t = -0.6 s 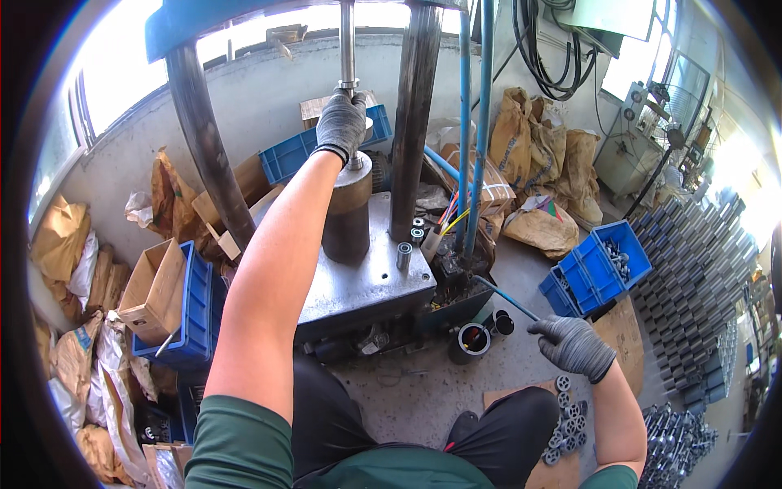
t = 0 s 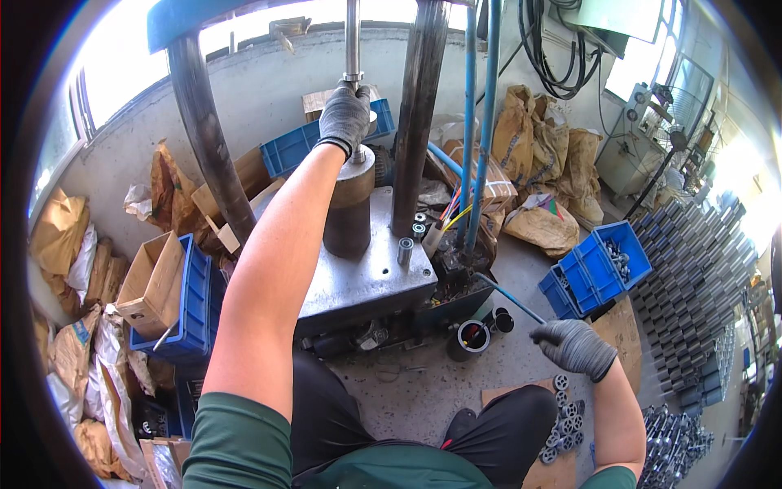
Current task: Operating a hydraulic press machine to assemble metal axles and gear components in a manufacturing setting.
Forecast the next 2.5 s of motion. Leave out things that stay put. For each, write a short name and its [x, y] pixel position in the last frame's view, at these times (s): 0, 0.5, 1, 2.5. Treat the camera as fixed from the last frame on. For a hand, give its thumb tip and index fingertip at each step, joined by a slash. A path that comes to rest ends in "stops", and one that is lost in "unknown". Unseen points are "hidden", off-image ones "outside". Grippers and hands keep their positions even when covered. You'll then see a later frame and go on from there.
metal axle with gear: [353, 88] [349, 89] [320, 113] [423, 360]
blue press control lever: [518, 304] [528, 251] [528, 248] [532, 296]
left hand: [365, 86]/[355, 91] [362, 87]/[354, 91] [348, 119]/[348, 122] [431, 354]/[441, 360]
right hand: [543, 350]/[534, 342] [547, 195]/[554, 193] [546, 184]/[557, 191] [449, 365]/[427, 366]

